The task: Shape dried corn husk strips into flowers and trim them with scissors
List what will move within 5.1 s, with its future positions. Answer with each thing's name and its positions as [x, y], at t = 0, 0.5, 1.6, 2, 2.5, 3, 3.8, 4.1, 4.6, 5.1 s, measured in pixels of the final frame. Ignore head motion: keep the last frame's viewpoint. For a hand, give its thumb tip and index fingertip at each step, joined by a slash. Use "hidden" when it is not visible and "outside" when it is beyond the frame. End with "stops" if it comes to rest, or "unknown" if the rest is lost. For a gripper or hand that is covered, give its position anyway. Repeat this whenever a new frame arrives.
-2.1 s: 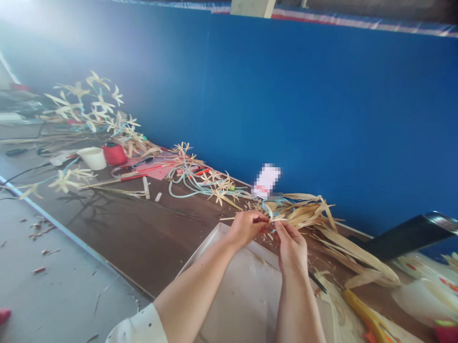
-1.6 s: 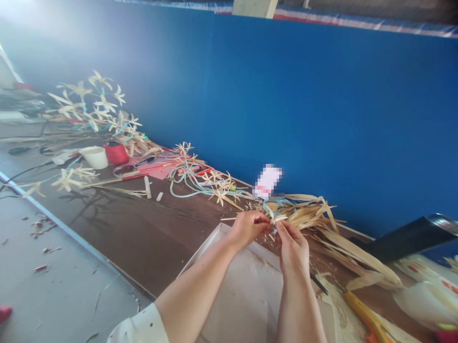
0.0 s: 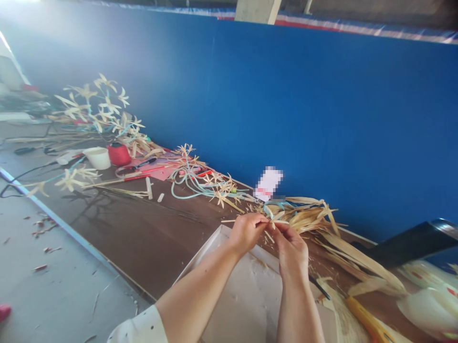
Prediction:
left hand: [267, 223]/[272, 226] [268, 223]/[272, 226] [266, 223]/[267, 221] [265, 223]/[266, 220] [265, 222]/[265, 218] [264, 218]/[263, 216] [270, 225]/[276, 215] [268, 224]/[276, 224] [267, 226]/[273, 232] [268, 226]/[271, 235]

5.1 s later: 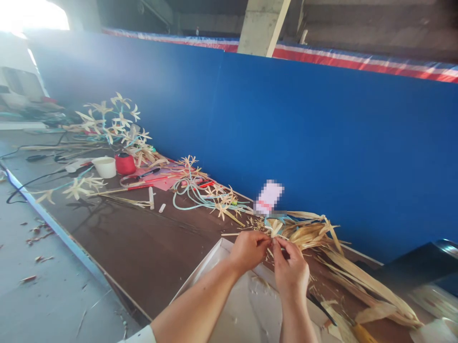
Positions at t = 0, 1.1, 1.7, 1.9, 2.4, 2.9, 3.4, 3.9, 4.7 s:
left hand: [269, 242]/[272, 251] [269, 239]/[276, 242] [270, 240]/[280, 238] [270, 240]/[280, 239] [270, 239]/[279, 240] [270, 239]/[277, 241] [269, 234]/[272, 233] [267, 236]/[265, 232] [270, 235]/[267, 230]
right hand: [276, 241]/[274, 238] [277, 241]/[274, 239] [278, 241]/[276, 240] [278, 241]/[276, 240] [278, 241]/[277, 241] [277, 240]/[279, 243] [282, 240]/[293, 232] [275, 239]/[278, 233] [267, 239]/[265, 239]

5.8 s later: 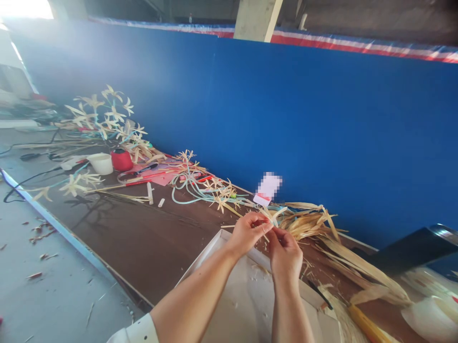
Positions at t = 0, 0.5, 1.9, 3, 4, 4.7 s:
left hand: [271, 225]/[270, 223] [269, 223]/[270, 224] [271, 230]/[273, 220] [267, 221]/[268, 220] [270, 227]/[265, 209] [268, 223]/[268, 221]

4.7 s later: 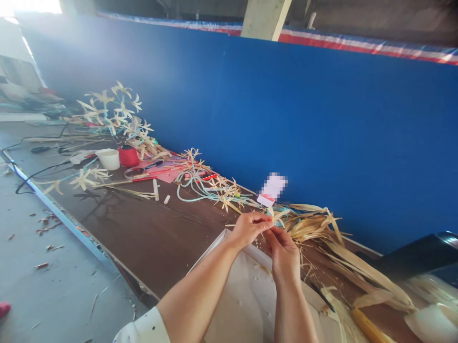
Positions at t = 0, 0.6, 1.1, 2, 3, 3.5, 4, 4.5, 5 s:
small corn husk flower: [276, 218] [279, 225] [277, 224] [278, 225] [277, 224] [280, 235] [278, 231] stops
left hand: [274, 223]/[274, 221] [276, 227]/[276, 226] [272, 224]/[274, 224] [278, 229]/[275, 228] [278, 230]/[274, 230] [280, 237]/[276, 236] [279, 235]/[275, 234] stops
right hand: [268, 228]/[268, 226] [269, 229]/[267, 230] [302, 229]/[292, 224] [288, 230]/[287, 232] [298, 229]/[292, 226] [287, 231]/[287, 231] [288, 231]/[287, 232] [288, 230]/[288, 230] [289, 229]/[289, 233]

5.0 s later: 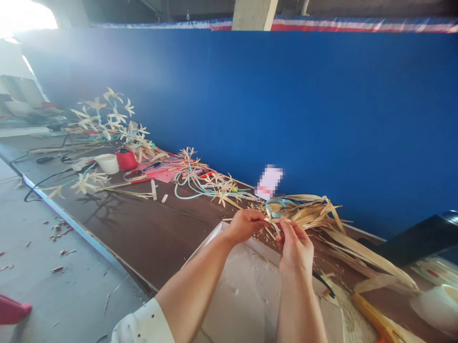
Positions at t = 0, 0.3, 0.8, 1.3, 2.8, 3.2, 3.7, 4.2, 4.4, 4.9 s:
small corn husk flower: [271, 221] [271, 220] [270, 216] [262, 205] [258, 198] [261, 204] [262, 204] [263, 203] [267, 205] [273, 211]
left hand: [271, 223]/[269, 226] [272, 223]/[269, 226] [266, 216]/[268, 217] [257, 207]/[259, 206] [254, 201]/[256, 201] [257, 206]/[260, 205] [257, 207]/[260, 207] [257, 206]/[261, 205] [263, 209]/[264, 208] [274, 215]/[272, 217]
right hand: [282, 218]/[282, 223] [280, 219]/[281, 223] [293, 218]/[293, 220] [270, 239]/[269, 242] [278, 203]/[276, 203] [301, 214]/[302, 216] [279, 238]/[281, 241] [288, 215]/[288, 216] stops

